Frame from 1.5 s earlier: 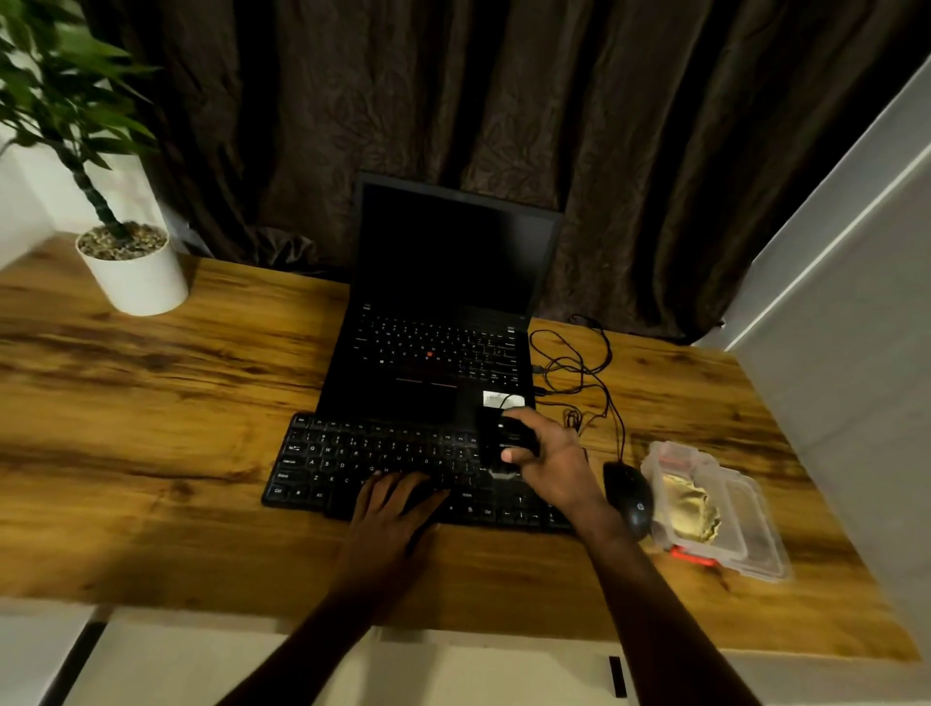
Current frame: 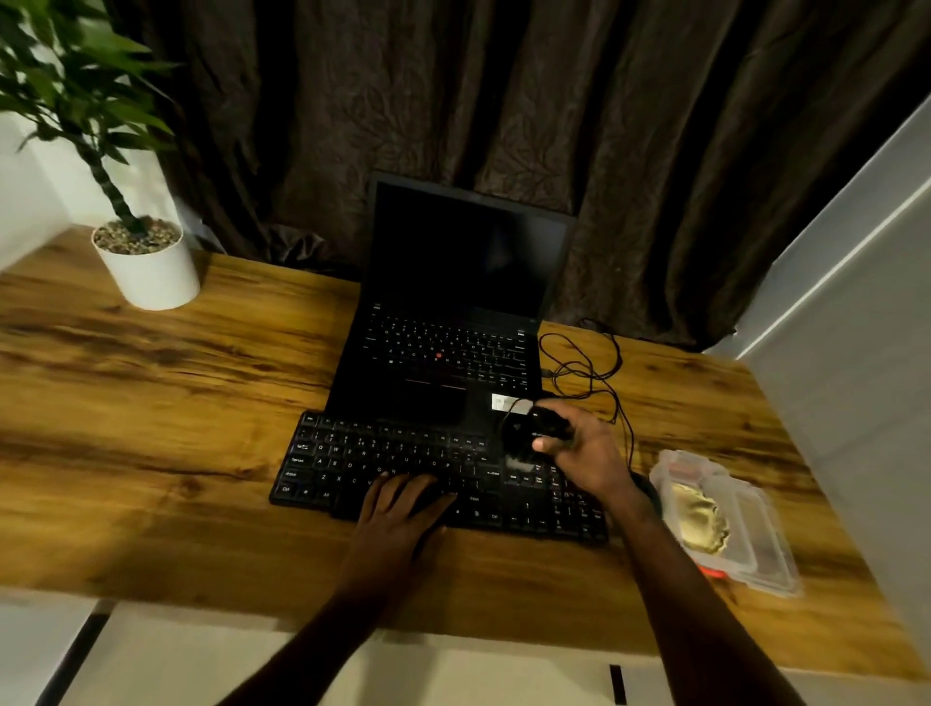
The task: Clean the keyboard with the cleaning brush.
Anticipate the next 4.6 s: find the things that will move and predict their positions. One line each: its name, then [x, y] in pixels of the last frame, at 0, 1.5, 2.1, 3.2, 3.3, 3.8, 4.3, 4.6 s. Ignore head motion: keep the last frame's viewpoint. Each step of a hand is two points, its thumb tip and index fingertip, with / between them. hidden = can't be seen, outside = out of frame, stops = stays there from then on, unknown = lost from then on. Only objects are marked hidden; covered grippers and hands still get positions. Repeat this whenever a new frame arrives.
black cleaning brush: [532, 431] [575, 435] [583, 444] [601, 452] [621, 460] [609, 460] [590, 458] [579, 460]
right hand: [538, 449]/[531, 405] [579, 445]/[573, 411] [589, 457]/[579, 420] [605, 469]/[596, 430] [628, 475]/[615, 437] [616, 478]/[605, 436] [597, 472]/[590, 434] [585, 478]/[577, 440]

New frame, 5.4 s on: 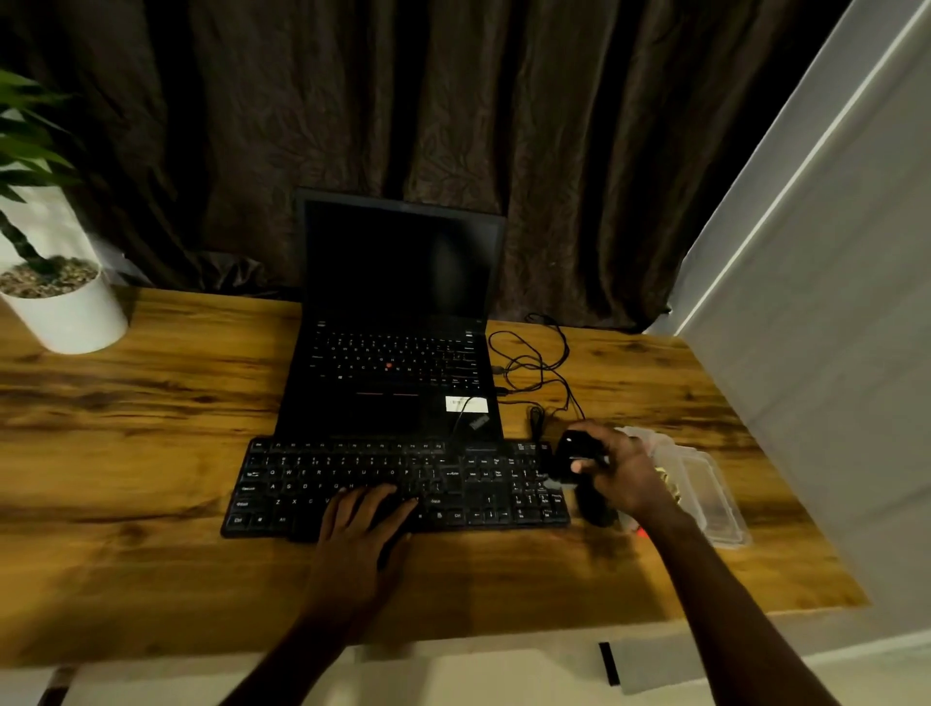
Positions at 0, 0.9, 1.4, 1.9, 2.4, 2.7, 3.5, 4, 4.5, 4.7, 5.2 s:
black cleaning brush: [573, 456] [543, 459] [547, 461] [542, 466] [527, 471] [574, 469] [549, 474] [543, 478] [534, 483] [577, 486] [560, 467]
right hand: [578, 469]/[565, 434] [548, 470]/[537, 435] [554, 470]/[543, 437] [552, 477]/[543, 444] [533, 480]/[524, 448] [578, 479]/[564, 447] [560, 489]/[543, 452] [555, 492]/[541, 455] [544, 498]/[534, 460] [588, 498]/[568, 463] [568, 477]/[554, 442]

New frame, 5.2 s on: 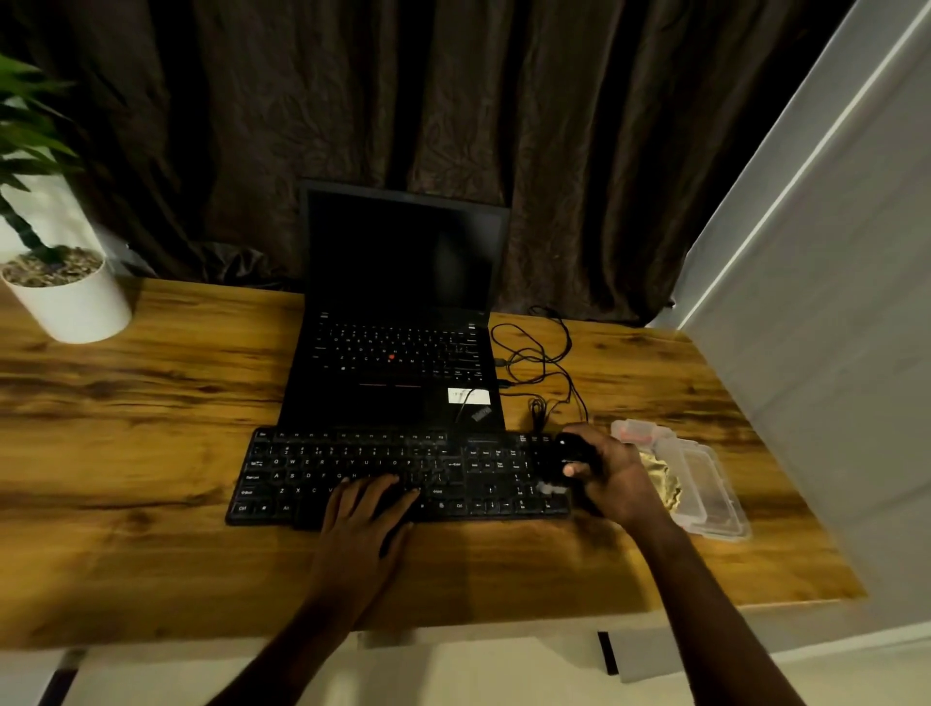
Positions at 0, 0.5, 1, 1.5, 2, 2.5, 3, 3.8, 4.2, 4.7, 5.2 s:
black cleaning brush: [561, 459] [545, 440] [549, 438] [549, 435] [517, 438] [450, 420] [369, 410] [338, 402] [344, 401] [311, 451] [414, 447]
left hand: [405, 513]/[407, 498] [409, 520]/[409, 500] [407, 523]/[410, 496] [408, 517]/[409, 501] [334, 516]/[328, 487] [283, 526]/[282, 492] [275, 524]/[282, 489] [272, 526]/[279, 489] [272, 520]/[280, 488] [266, 519]/[279, 494] [399, 451]/[401, 441]
right hand: [569, 468]/[556, 433] [546, 456]/[536, 414] [550, 453]/[541, 416] [549, 454]/[543, 415] [525, 450]/[512, 420] [474, 434]/[455, 397] [394, 427]/[369, 394] [370, 425]/[345, 385] [377, 424]/[357, 387] [332, 461]/[338, 431] [427, 458]/[440, 453]

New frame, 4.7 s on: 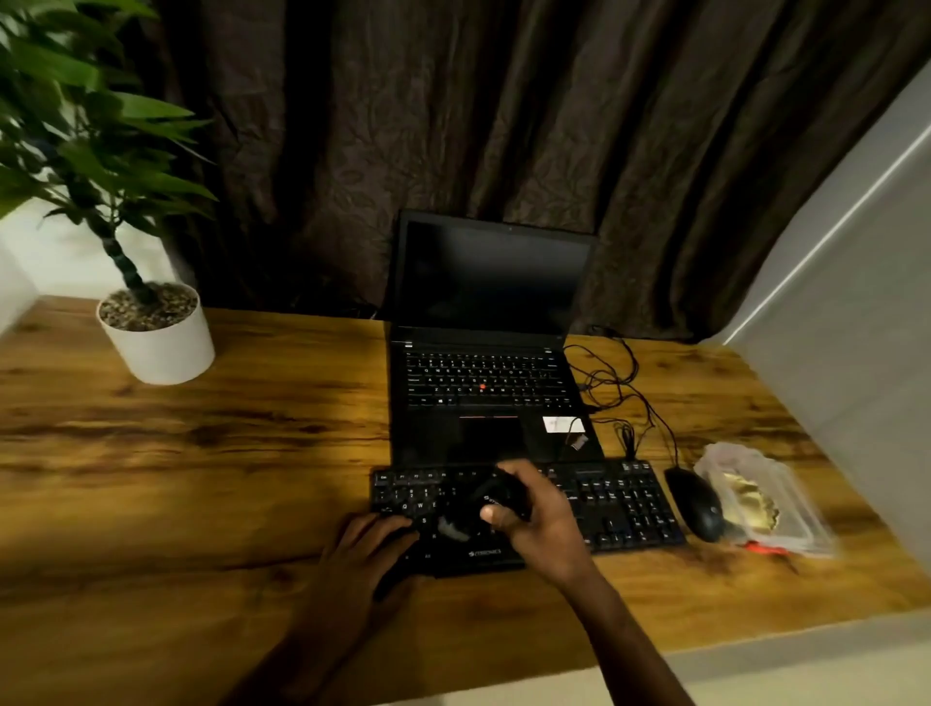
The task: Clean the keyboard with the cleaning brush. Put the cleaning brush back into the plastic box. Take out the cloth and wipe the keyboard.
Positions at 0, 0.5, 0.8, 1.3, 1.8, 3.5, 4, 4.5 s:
black cleaning brush: [483, 504] [562, 498] [620, 512] [681, 539] [700, 553] [735, 566] [727, 567] [727, 567]
yellow cloth: [751, 501] [751, 501] [751, 501] [751, 501] [751, 501] hidden [800, 458] [670, 478]
left hand: [420, 569]/[413, 539] [560, 497]/[554, 485] [630, 502]/[638, 496] [693, 516]/[694, 506] [709, 518]/[708, 518] [770, 562]/[777, 530] [772, 486]/[761, 453] [645, 462]/[637, 463]
right hand: [487, 508]/[489, 477] [584, 502]/[588, 494] [652, 509]/[635, 501] [717, 525]/[688, 514] [707, 573]/[724, 539] unknown

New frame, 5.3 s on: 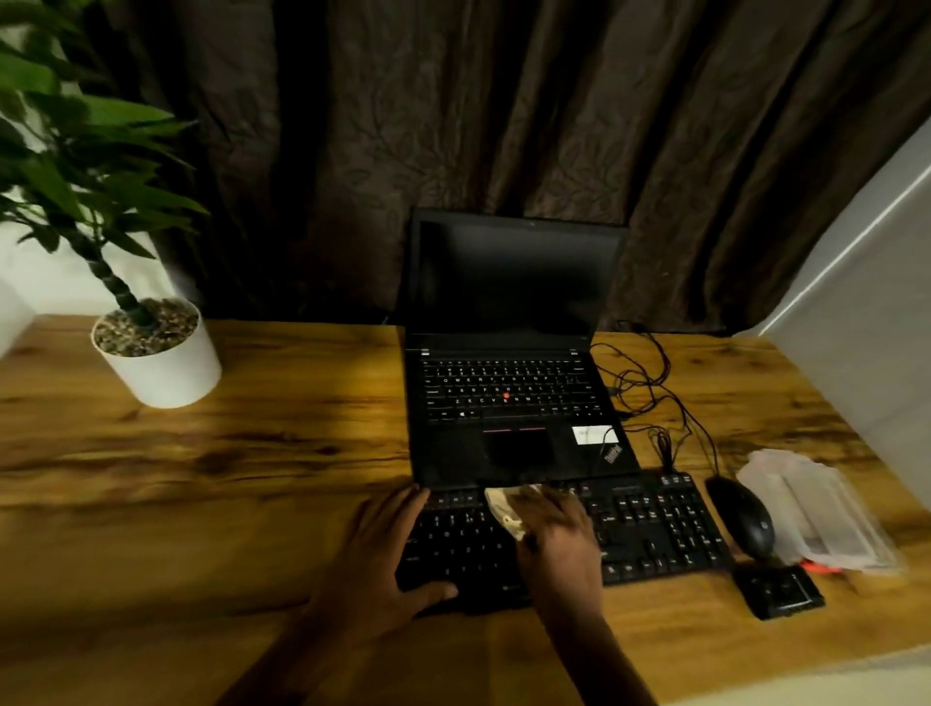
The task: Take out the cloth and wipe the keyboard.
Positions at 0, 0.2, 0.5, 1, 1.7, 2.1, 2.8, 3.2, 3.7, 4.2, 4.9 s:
yellow cloth: [509, 509] [476, 510] [416, 515] [452, 512] [448, 508] [499, 495] [543, 494] [534, 498] [556, 500] [547, 513] [572, 504]
left hand: [457, 586]/[429, 486] [441, 616]/[405, 479] stops
right hand: [528, 548]/[511, 501] [498, 543]/[480, 505] [430, 542]/[405, 515] [470, 547]/[451, 516] [468, 546]/[444, 517] [515, 544]/[493, 504] [552, 543]/[539, 496] [550, 543]/[535, 496] [568, 549]/[556, 499] [564, 567]/[546, 514] [589, 549]/[574, 504]

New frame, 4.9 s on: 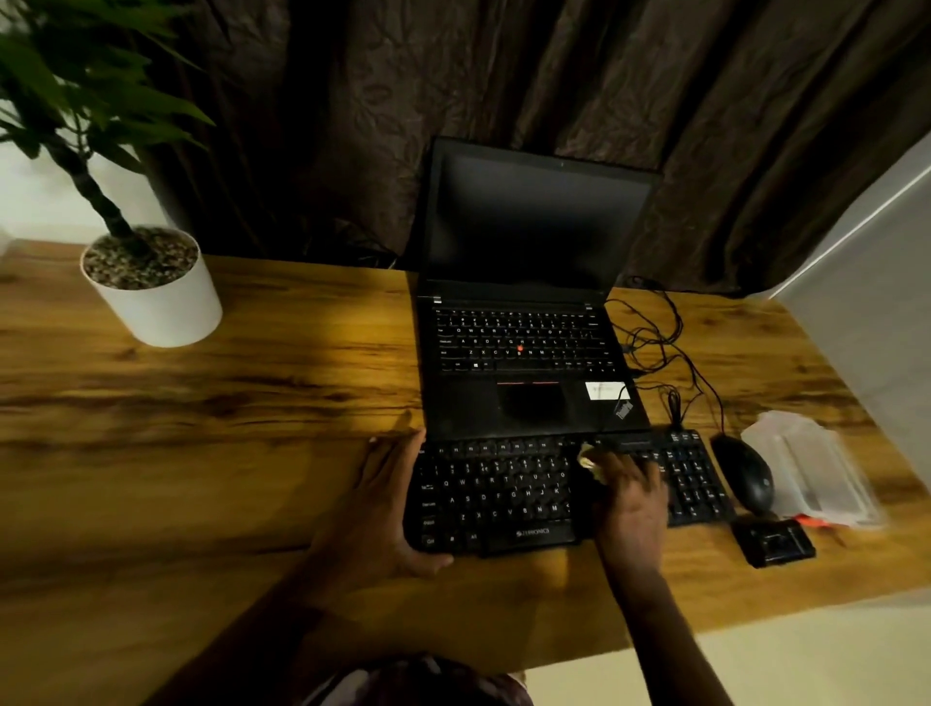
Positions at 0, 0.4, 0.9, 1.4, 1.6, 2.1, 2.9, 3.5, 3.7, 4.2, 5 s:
yellow cloth: [589, 459] [602, 462] [580, 466] [531, 468] [472, 476] [429, 486] [419, 507] [454, 503] [463, 499] [498, 501] [578, 482]
right hand: [601, 501]/[589, 458] [619, 500]/[605, 463] [603, 499]/[585, 465] [562, 510]/[532, 466] [499, 505]/[473, 473] [455, 505]/[431, 477] [416, 526]/[417, 503] [469, 522]/[449, 501] [480, 522]/[456, 495] [530, 534]/[497, 498] [603, 515]/[577, 479]

